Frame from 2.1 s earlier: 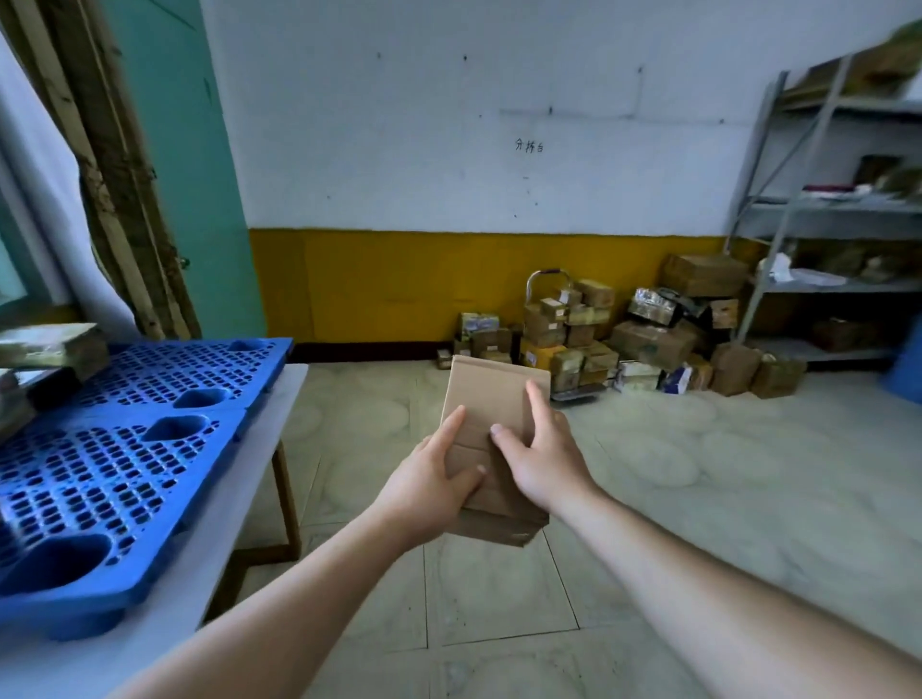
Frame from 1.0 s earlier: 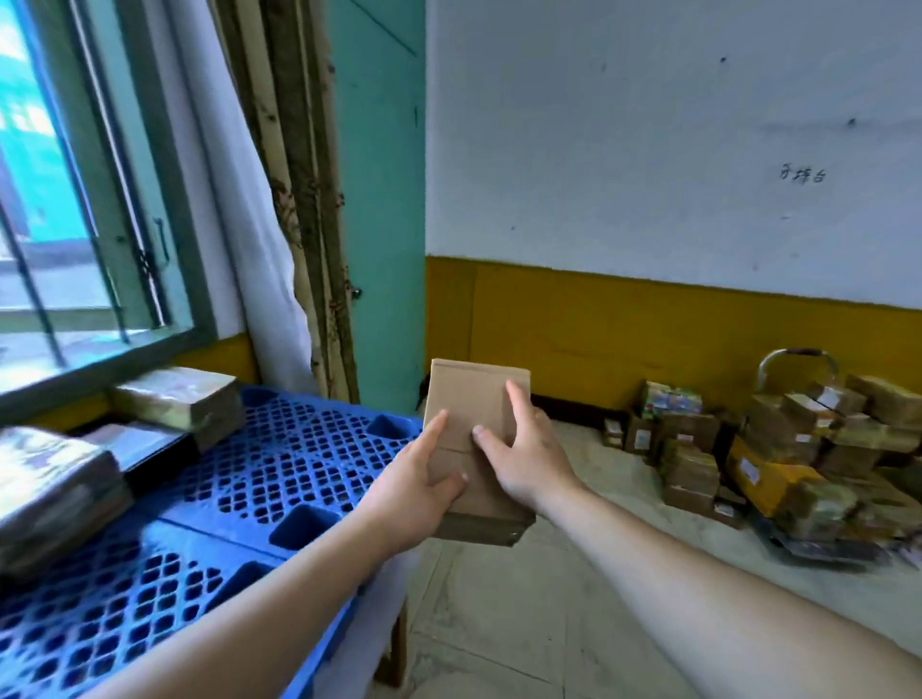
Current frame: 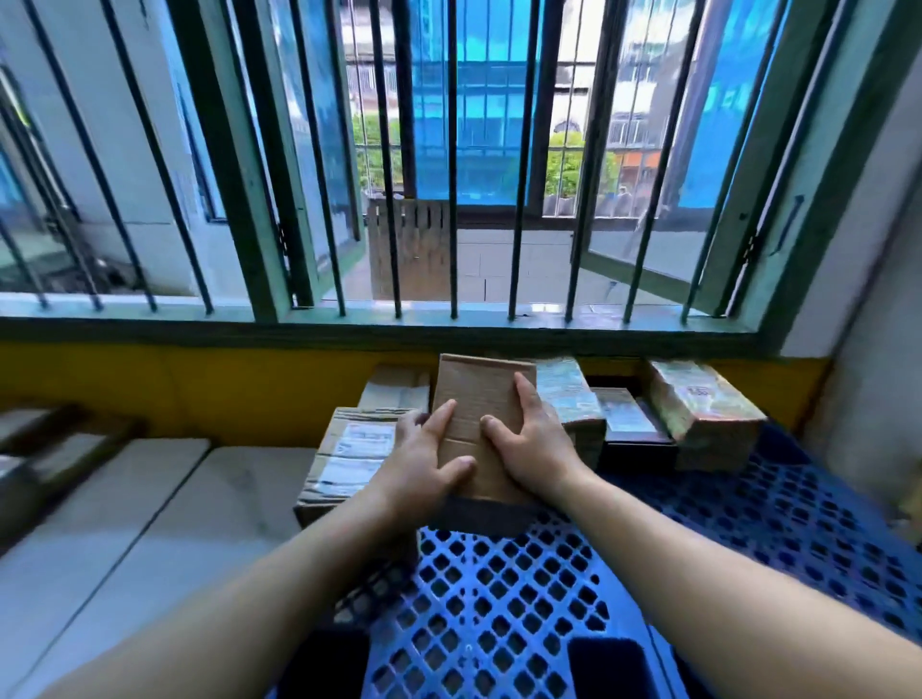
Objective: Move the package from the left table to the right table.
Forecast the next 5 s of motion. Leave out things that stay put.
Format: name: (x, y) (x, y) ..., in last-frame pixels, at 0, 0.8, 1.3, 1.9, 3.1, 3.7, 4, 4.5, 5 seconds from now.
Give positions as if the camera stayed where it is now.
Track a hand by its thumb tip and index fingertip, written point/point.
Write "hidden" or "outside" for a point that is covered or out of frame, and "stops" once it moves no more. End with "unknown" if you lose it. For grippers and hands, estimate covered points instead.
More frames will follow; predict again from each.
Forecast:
plain brown cardboard box: (483, 442) (457, 505) (456, 476) (452, 475) hidden hidden hidden hidden hidden
left hand: (474, 454)/(452, 395) (435, 516)/(429, 458) (441, 515)/(442, 460) (437, 513)/(440, 457) outside outside outside outside outside
right hand: (483, 414)/(517, 368) (449, 485)/(492, 449) (447, 440)/(479, 417) (456, 484)/(483, 456) outside outside outside outside outside

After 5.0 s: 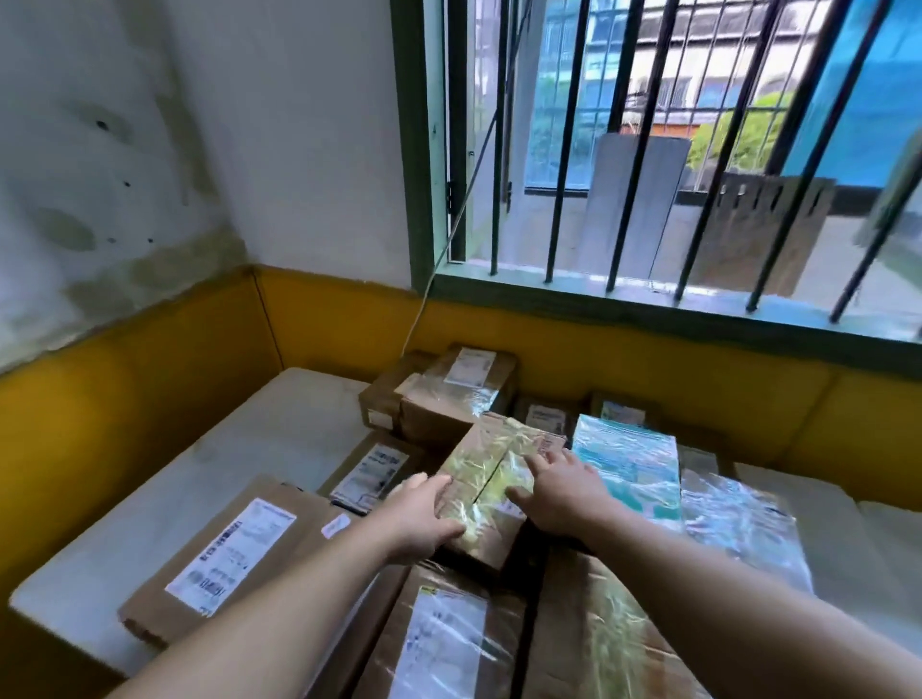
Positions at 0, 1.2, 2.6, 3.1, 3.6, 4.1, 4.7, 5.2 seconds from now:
cardboard box with yellowish tape and red print: (493, 486) (498, 395) hidden hidden hidden hidden hidden hidden
left hand: (467, 520)/(448, 468) (461, 415)/(460, 349) unknown
right hand: (504, 485)/(525, 449) (505, 370)/(560, 336) unknown

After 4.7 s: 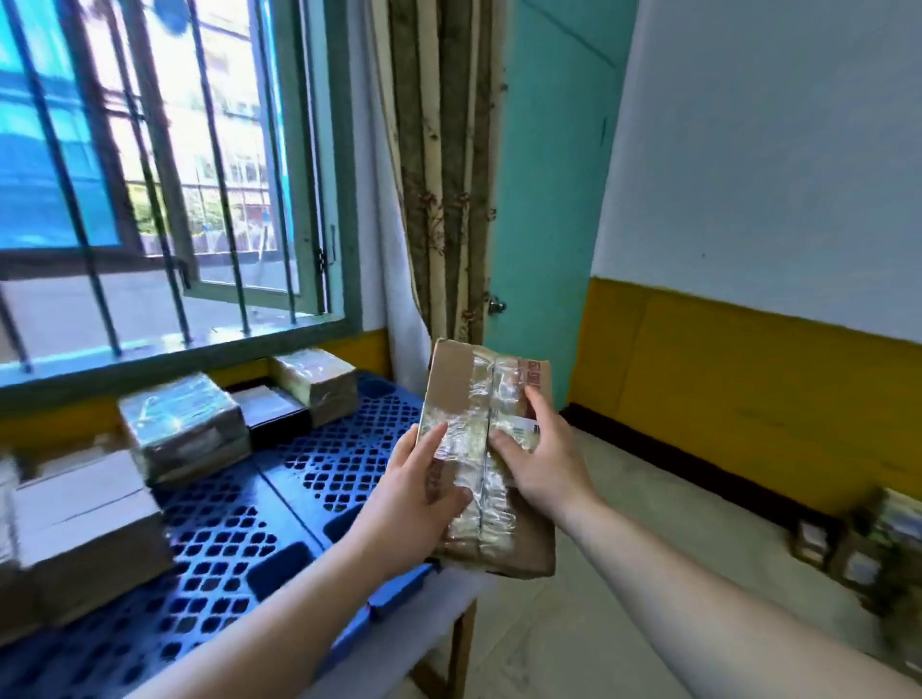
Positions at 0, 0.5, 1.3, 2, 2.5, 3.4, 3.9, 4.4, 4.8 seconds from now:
cardboard box with yellowish tape and red print: (488, 455) (273, 461) (250, 481) (231, 500) (220, 491) (212, 497) stops
left hand: (468, 486)/(444, 415) (260, 491)/(217, 434) (240, 494)/(190, 471) (208, 512)/(174, 501) (193, 495)/(167, 468) (195, 531)/(153, 486) outside unknown
right hand: (491, 428)/(524, 384) (274, 432)/(299, 385) (237, 452)/(249, 420) (218, 475)/(227, 446) (205, 468)/(214, 439) (182, 457)/(194, 428) outside unknown

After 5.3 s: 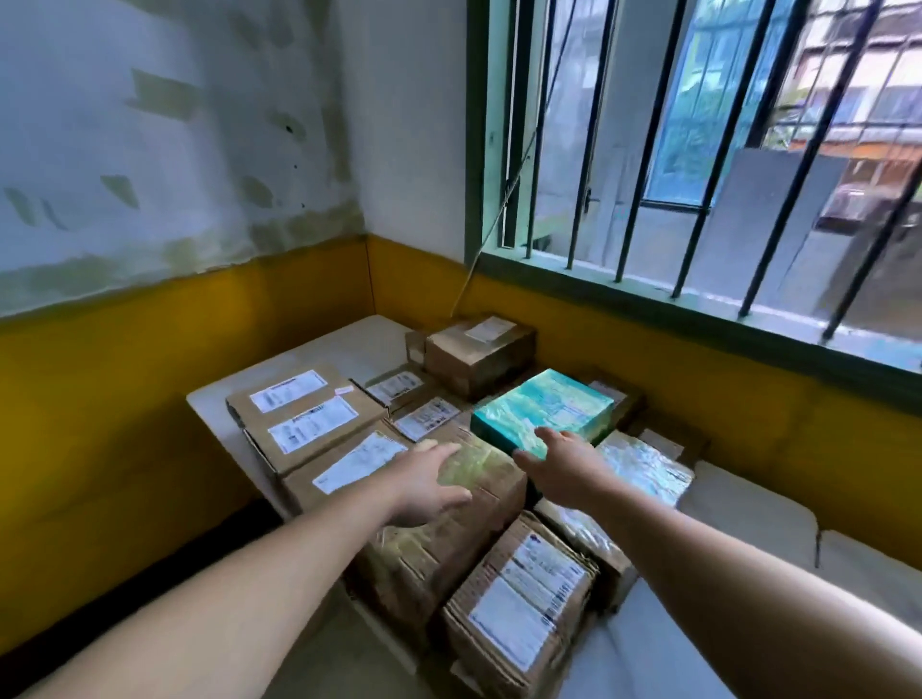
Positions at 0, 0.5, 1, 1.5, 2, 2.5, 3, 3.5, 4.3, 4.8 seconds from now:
teal box with airplane print: (543, 414) (539, 424) (547, 410) (528, 368) (749, 609) hidden hidden hidden hidden hidden
left hand: (471, 488)/(459, 438) (511, 423)/(504, 389) (525, 398)/(526, 362) (484, 366)/(497, 308) (647, 572)/(714, 462) unknown
right hand: (513, 447)/(533, 427) (552, 400)/(579, 389) (557, 377)/(598, 364) (533, 339)/(586, 314) (797, 578)/outside unknown

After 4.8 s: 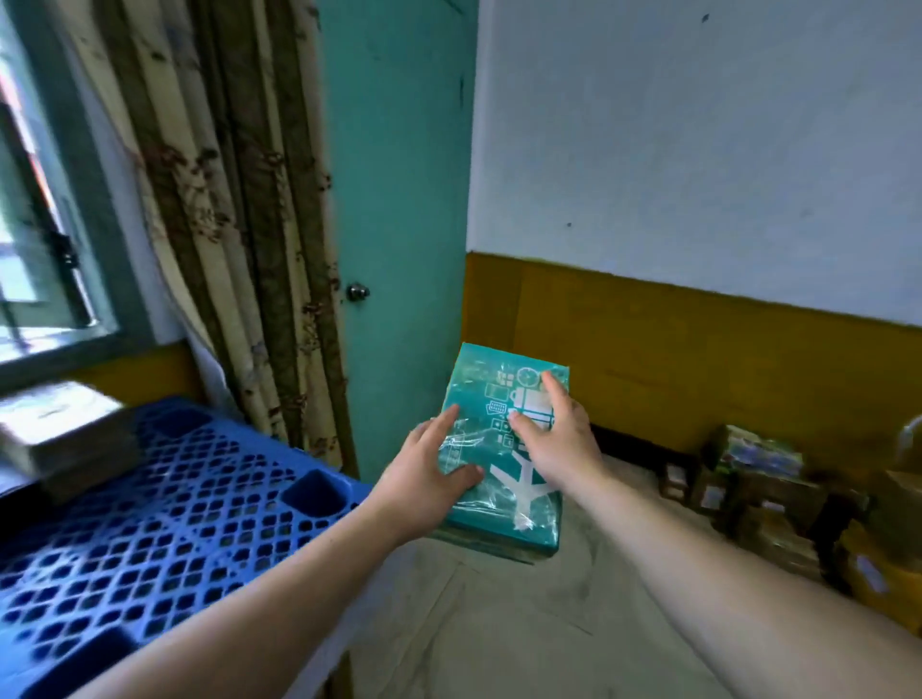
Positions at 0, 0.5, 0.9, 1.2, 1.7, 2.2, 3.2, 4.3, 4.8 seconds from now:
teal box with airplane print: (501, 450) (261, 438) (59, 526) (41, 534) outside outside outside stops
left hand: (480, 460)/(451, 396) (244, 460)/(185, 413) (59, 555)/outside (62, 553)/outside outside outside unknown
right hand: (515, 404)/(546, 367) (251, 403)/(269, 360) (43, 475)/(65, 411) (26, 488)/(45, 435) outside outside unknown

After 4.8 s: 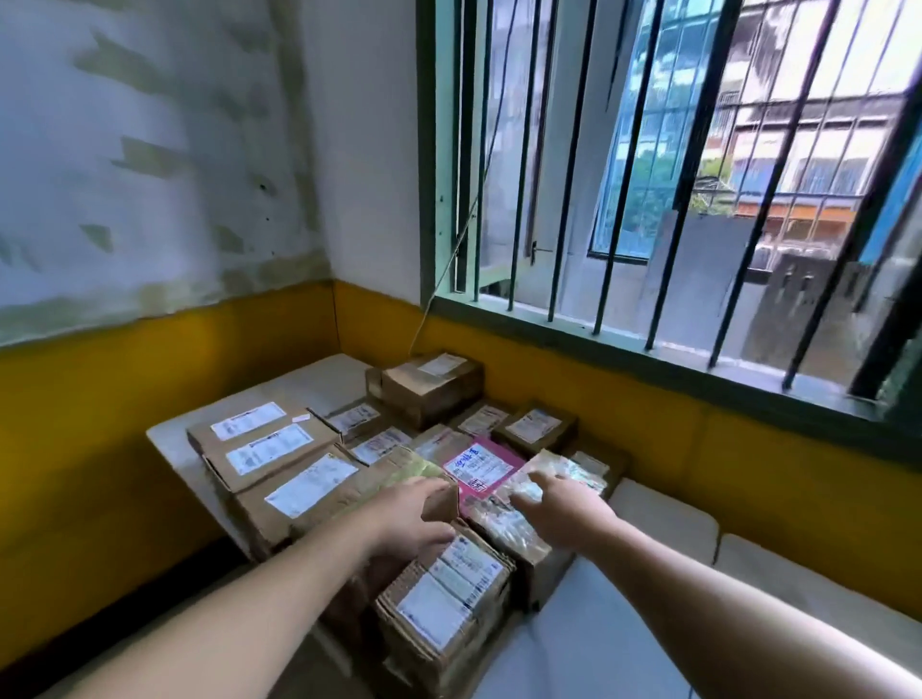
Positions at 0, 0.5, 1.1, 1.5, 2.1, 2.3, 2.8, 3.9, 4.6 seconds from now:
brown box wrapped in clear tape: (533, 522) (533, 522) (533, 522) (538, 515) (559, 462) (574, 452) (710, 575) hidden hidden
left hand: (455, 527)/(450, 474) (463, 470)/(459, 437) (500, 490)/(512, 462) (520, 501)/(530, 474) (542, 444)/(544, 420) (550, 441)/(559, 410) (654, 554)/(693, 494) unknown
right hand: (507, 489)/(530, 468) (506, 447)/(528, 441) (544, 481)/(577, 481) (548, 484)/(585, 486) (576, 432)/(607, 426) (590, 423)/(628, 417) (753, 555)/(862, 578) unknown

